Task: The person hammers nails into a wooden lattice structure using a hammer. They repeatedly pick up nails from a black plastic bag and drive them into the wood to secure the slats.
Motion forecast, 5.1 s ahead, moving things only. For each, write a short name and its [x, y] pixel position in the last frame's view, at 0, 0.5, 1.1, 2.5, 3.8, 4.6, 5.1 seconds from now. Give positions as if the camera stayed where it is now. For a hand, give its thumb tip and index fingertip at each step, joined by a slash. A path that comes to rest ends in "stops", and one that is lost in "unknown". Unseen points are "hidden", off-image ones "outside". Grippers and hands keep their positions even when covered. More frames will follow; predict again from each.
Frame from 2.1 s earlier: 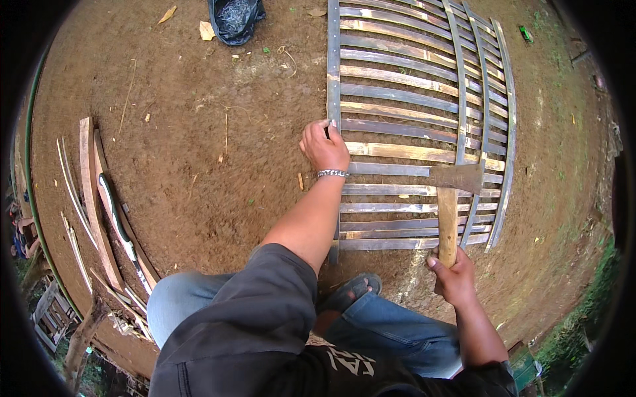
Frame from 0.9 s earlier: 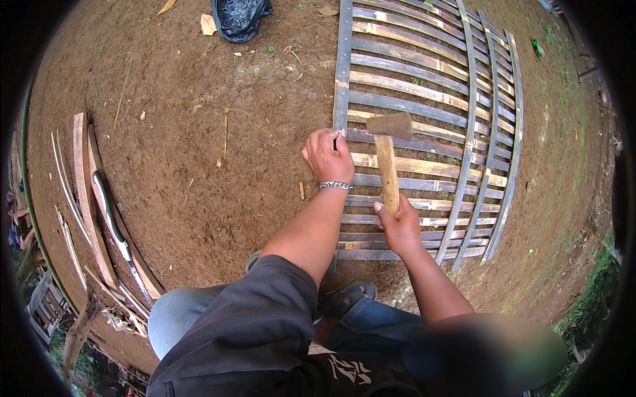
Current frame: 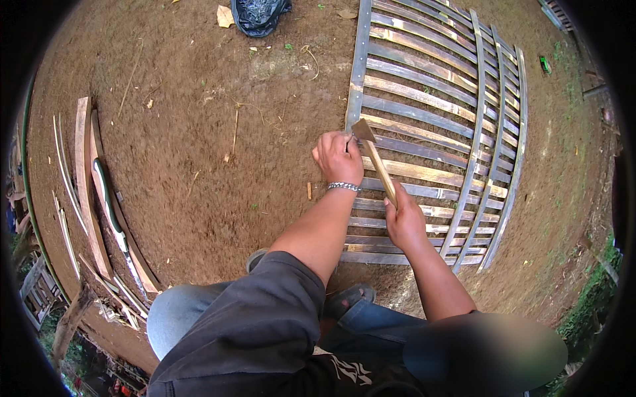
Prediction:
wooden-handled hatchet hammer: [375, 156] [390, 161] [385, 161] [376, 161] [373, 159] [385, 183] [386, 152]
left hand: [351, 140]/[350, 138] [352, 140]/[351, 139] [352, 139]/[350, 136] [347, 150]/[341, 141] stops
right hand: [389, 203]/[394, 180] [392, 201]/[398, 178] [390, 202]/[398, 178] [386, 206]/[392, 185] [386, 198]/[389, 176] [426, 191]/[421, 177] [430, 160]/[426, 151]

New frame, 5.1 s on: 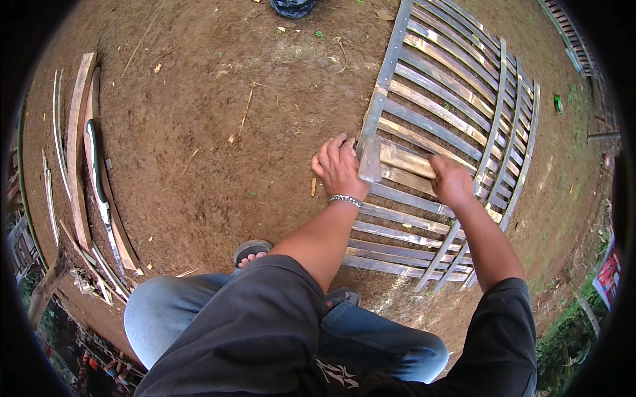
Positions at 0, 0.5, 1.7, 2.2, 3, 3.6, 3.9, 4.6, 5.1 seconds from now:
wooden-handled hatchet hammer: [395, 161] [401, 176] [405, 179] [410, 167] [423, 211] [396, 240] [408, 235] [387, 232] [419, 251]
black plastic bag of nails: [294, 5] [294, 5] [294, 5] [294, 5] [294, 5] [297, 12] [262, 115] stops
left hand: [355, 155]/[350, 142] [357, 157]/[354, 146] [360, 156]/[357, 146] [360, 157]/[356, 146] [341, 44]/[317, 26] [273, 52]/[289, 44] [254, 164]/[256, 150] [269, 111]/[265, 109] [270, 114]/[263, 108]
right hand: [437, 177]/[434, 167] [433, 199]/[431, 183] [391, 208]/[399, 192] [394, 199]/[403, 189] [390, 240]/[393, 240] [364, 271]/[367, 271] [375, 265]/[379, 263] [359, 267]/[363, 265] [387, 264]/[390, 266]

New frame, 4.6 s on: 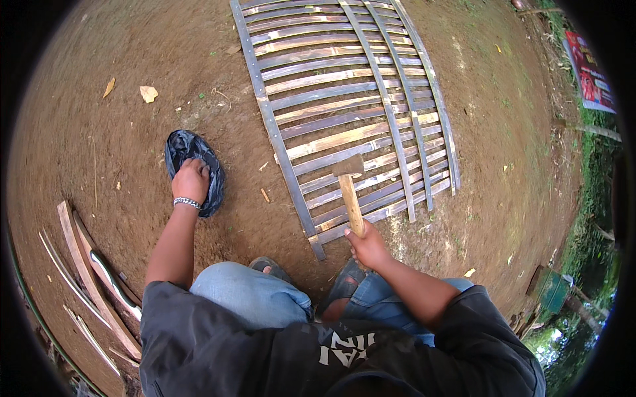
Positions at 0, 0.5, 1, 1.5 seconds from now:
wooden-handled hatchet hammer: [348, 192] [389, 189] [413, 150] [422, 96]
small metal nail: hidden hidden [194, 134] [265, 121]
left hand: [204, 166]/[202, 167] [207, 168]/[201, 167] [192, 140]/[191, 134] [262, 131]/[260, 127]
right hand: [345, 232]/[349, 229] [371, 217]/[376, 217] [392, 183]/[396, 184] [440, 141]/[442, 130]

